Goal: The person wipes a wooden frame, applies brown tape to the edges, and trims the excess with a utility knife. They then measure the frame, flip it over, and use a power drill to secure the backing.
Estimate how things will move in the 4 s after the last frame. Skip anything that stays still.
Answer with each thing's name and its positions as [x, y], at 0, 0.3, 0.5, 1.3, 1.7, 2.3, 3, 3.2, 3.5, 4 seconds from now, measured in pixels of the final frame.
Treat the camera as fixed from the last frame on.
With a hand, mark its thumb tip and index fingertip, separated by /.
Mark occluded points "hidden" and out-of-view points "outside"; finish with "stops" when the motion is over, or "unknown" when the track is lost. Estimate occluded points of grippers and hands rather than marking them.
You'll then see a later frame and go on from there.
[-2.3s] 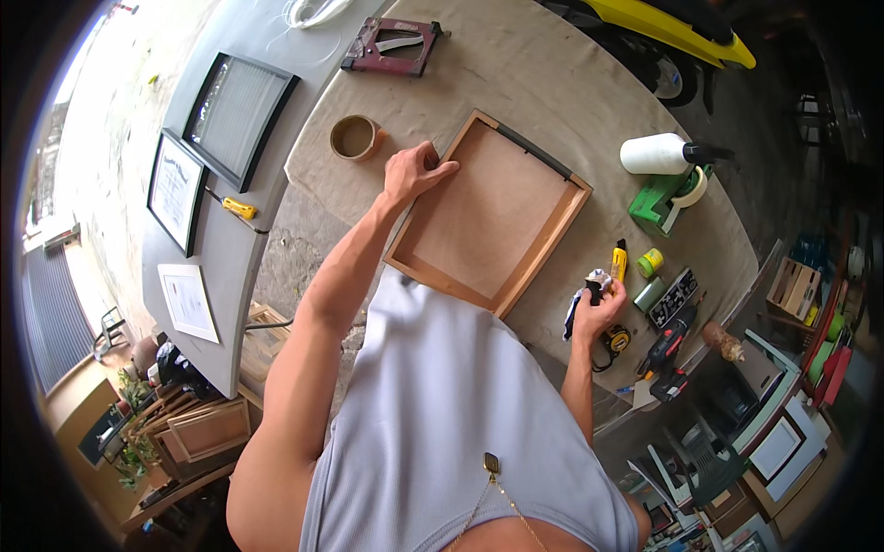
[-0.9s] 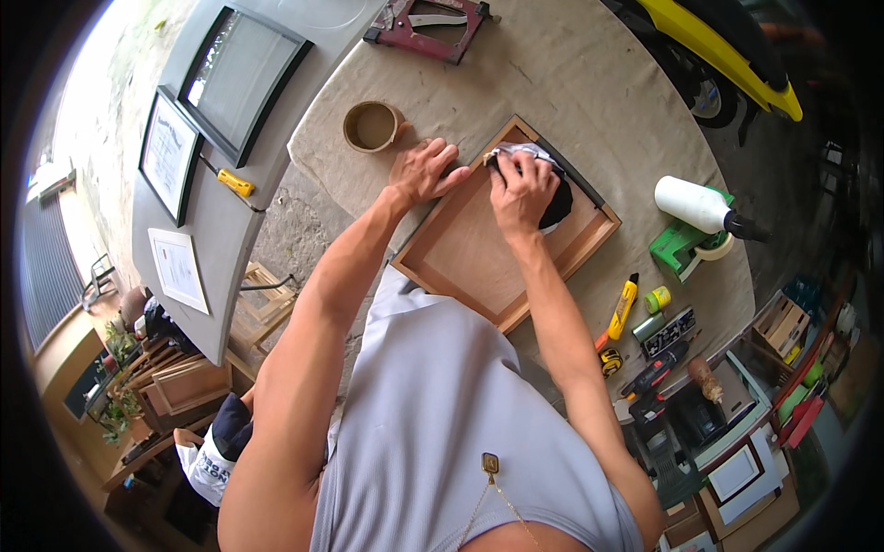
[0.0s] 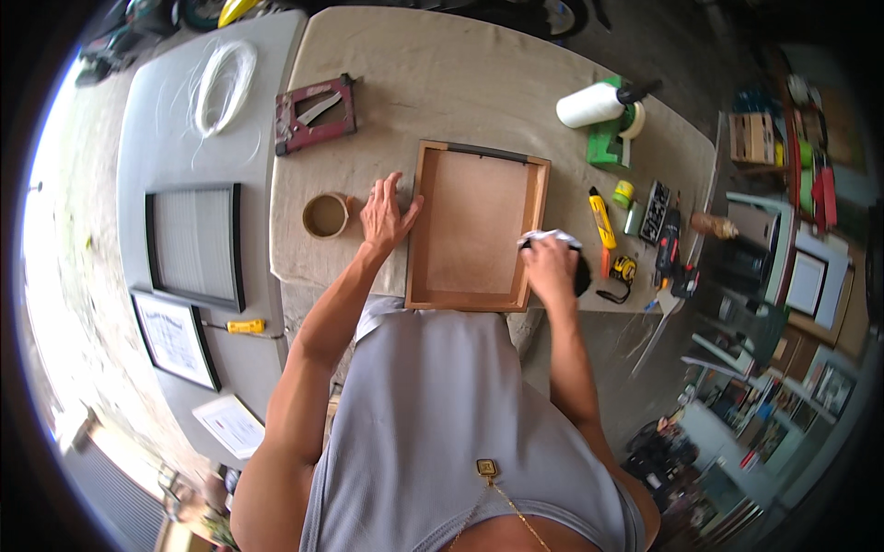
brown tape roll: [327, 215] [327, 215] [327, 215] [327, 215] [327, 215] [327, 215] [378, 261] [388, 262] [404, 231] [410, 207]
left hand: [418, 199]/[400, 174] [420, 170]/[433, 135] [420, 148]/[428, 136] [370, 244]/[364, 242] [396, 241]/[379, 251] [347, 228]/[325, 171] [376, 235]/[371, 232] [383, 232]/[379, 228] [408, 172]/[406, 167] [411, 168]/[413, 153]
right hand: [525, 253]/[533, 245] [540, 285]/[544, 297] [484, 297]/[477, 317] [540, 219]/[545, 232] [539, 200]/[552, 210] [402, 264]/[404, 258] [364, 290]/[374, 278] [380, 270]/[393, 270] [396, 235]/[401, 243] [401, 206]/[406, 216]

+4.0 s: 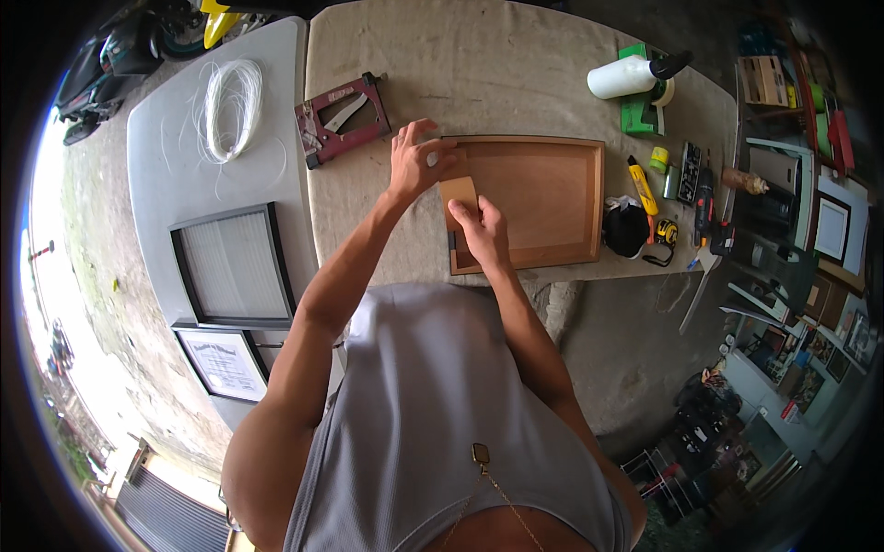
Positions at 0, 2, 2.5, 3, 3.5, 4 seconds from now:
brown tape roll: [460, 200] [464, 189] [468, 250] [469, 298] [465, 307] [464, 308]
left hand: [451, 159]/[451, 144] [468, 134]/[459, 130] [499, 125]/[470, 127] stops
right hand: [452, 202]/[457, 210] [458, 184]/[459, 193] [452, 248]/[459, 258] [462, 291]/[461, 285] [461, 288]/[453, 290] [459, 291]/[453, 293]

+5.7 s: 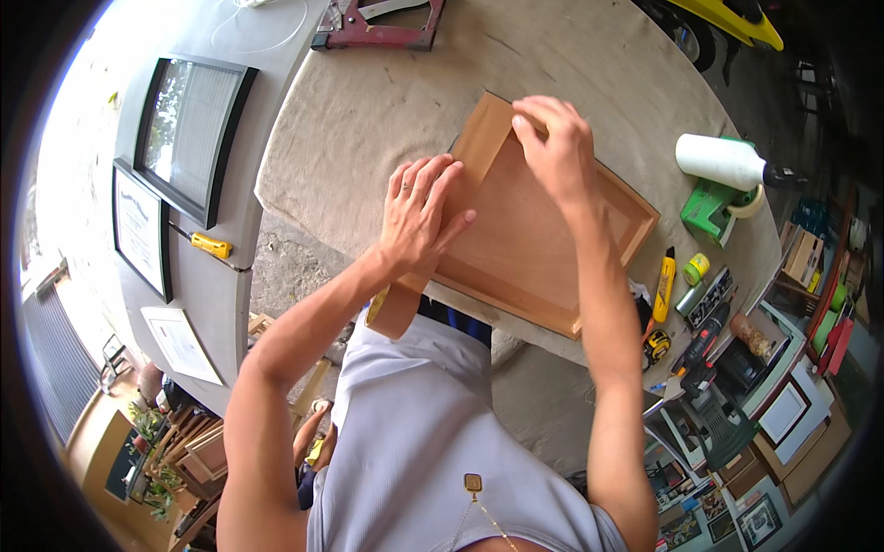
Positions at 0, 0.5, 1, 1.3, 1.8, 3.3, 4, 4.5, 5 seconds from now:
yellow and black utility knife: [664, 286] [664, 286] [664, 286] [664, 286] [664, 286] [666, 284] [688, 273] [652, 243] [649, 246]
yellow and black utility knife: [207, 244] [207, 244] [207, 244] [207, 244] [207, 244] [207, 244] [207, 244] [198, 254] [499, 244]
left hand: [471, 215]/[461, 167] [481, 127]/[476, 94] [500, 107]/[482, 69] [433, 204]/[427, 153] [403, 266]/[393, 234] [210, 280]/[186, 283] [214, 266]/[196, 286] [203, 261]/[195, 261] [482, 276]/[491, 240]
right hand: [520, 126]/[521, 116] [506, 104]/[509, 100] [519, 112]/[501, 94] [516, 109]/[498, 93] [518, 108]/[499, 88] [654, 296]/[674, 279] [687, 278]/[701, 262] [660, 236]/[656, 222] [655, 246]/[656, 229]

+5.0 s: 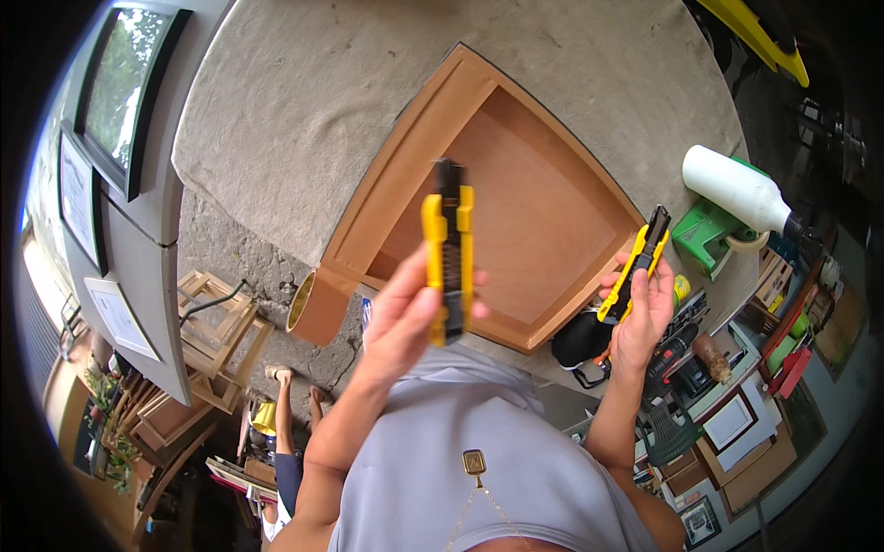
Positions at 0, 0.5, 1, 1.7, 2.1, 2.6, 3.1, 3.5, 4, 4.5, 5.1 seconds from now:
yellow and black utility knife: [635, 265] [696, 313] [622, 256] [475, 93] [469, 90] [460, 87] [414, 217] [351, 297] [337, 300] [327, 302] [318, 303]
yellow and black utility knife: [447, 251] [651, 300] [619, 300] stops
left hand: [421, 292]/[440, 238] [627, 323]/[636, 291] [489, 277]/[488, 247] [387, 154]/[384, 145] [388, 154]/[383, 145] [390, 154]/[385, 146] [319, 188]/[321, 173] [334, 264]/[323, 257] [339, 268]/[325, 263] stops
right hand: [643, 269]/[646, 246] [703, 309]/[697, 294] [629, 240]/[645, 204] [504, 97]/[521, 86] [511, 96]/[532, 91] [518, 93]/[540, 90] [494, 199]/[503, 173] [397, 295]/[404, 273] [394, 293]/[398, 273] [392, 292]/[398, 272] [388, 290]/[399, 281]

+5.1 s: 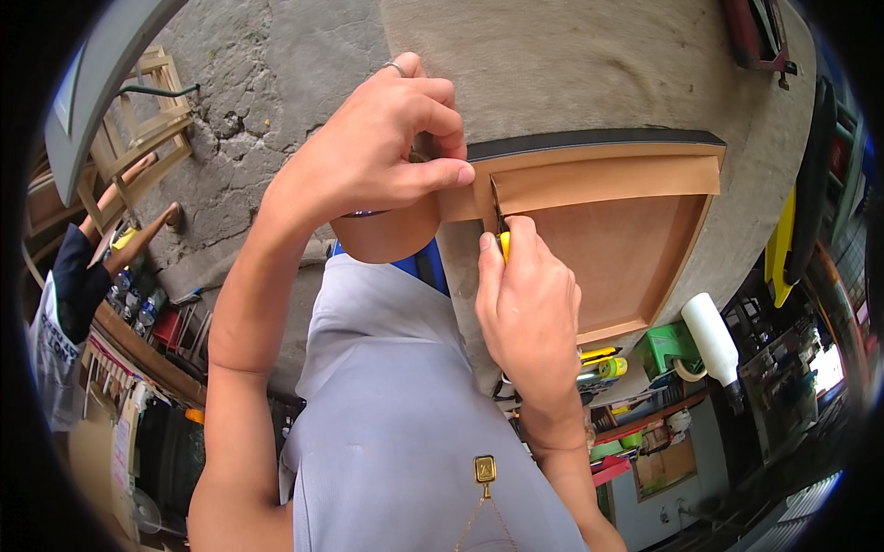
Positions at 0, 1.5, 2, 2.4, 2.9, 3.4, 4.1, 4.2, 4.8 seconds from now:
brown tape roll: [385, 218] [387, 221] [386, 219] [384, 219] [386, 197] [371, 195] [361, 205] stops
yellow and black utility knife: [503, 237] [489, 237] [494, 262] [495, 281] [514, 278] [510, 272] [512, 269] [511, 271] [622, 284]
left hand: [462, 179]/[437, 158] [452, 177]/[438, 160] [447, 173]/[436, 157] [448, 173]/[434, 156] [437, 272]/[374, 233] [404, 249]/[349, 226] [396, 238]/[367, 223] [395, 239]/[366, 225] [394, 246]/[360, 237]
right hand: [489, 244]/[507, 244] [471, 238]/[494, 233] [479, 261]/[499, 262] [479, 280]/[497, 275] [484, 262]/[512, 253] [481, 261]/[507, 250] [479, 260]/[507, 248] [478, 262]/[506, 250] [576, 265]/[607, 265]

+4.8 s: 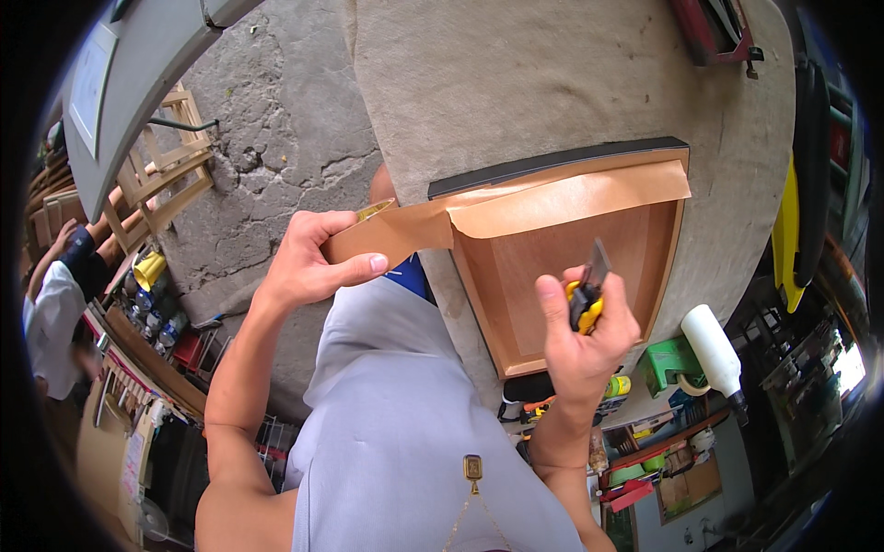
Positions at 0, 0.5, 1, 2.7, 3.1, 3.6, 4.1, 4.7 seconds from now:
brown tape roll: [359, 237] [363, 238] [359, 237] [391, 231] [401, 230] [402, 234] [383, 252] [385, 252]
yellow and black utility knife: [587, 297] [614, 257] [620, 214] [487, 277] [490, 281] [487, 285] [456, 268] [455, 265]
left hand: [381, 269]/[354, 263] [386, 270]/[354, 259] [384, 261]/[360, 253] [419, 242]/[397, 209] [439, 222]/[395, 218] [450, 244]/[401, 210] [421, 217]/[406, 217] [421, 213]/[403, 214]
right hand: [540, 281]/[572, 279] [571, 237]/[601, 240] [576, 199]/[611, 190] [451, 267]/[486, 257] [455, 275]/[487, 264] [455, 274]/[482, 262] [439, 272]/[459, 259] [442, 269]/[460, 267]

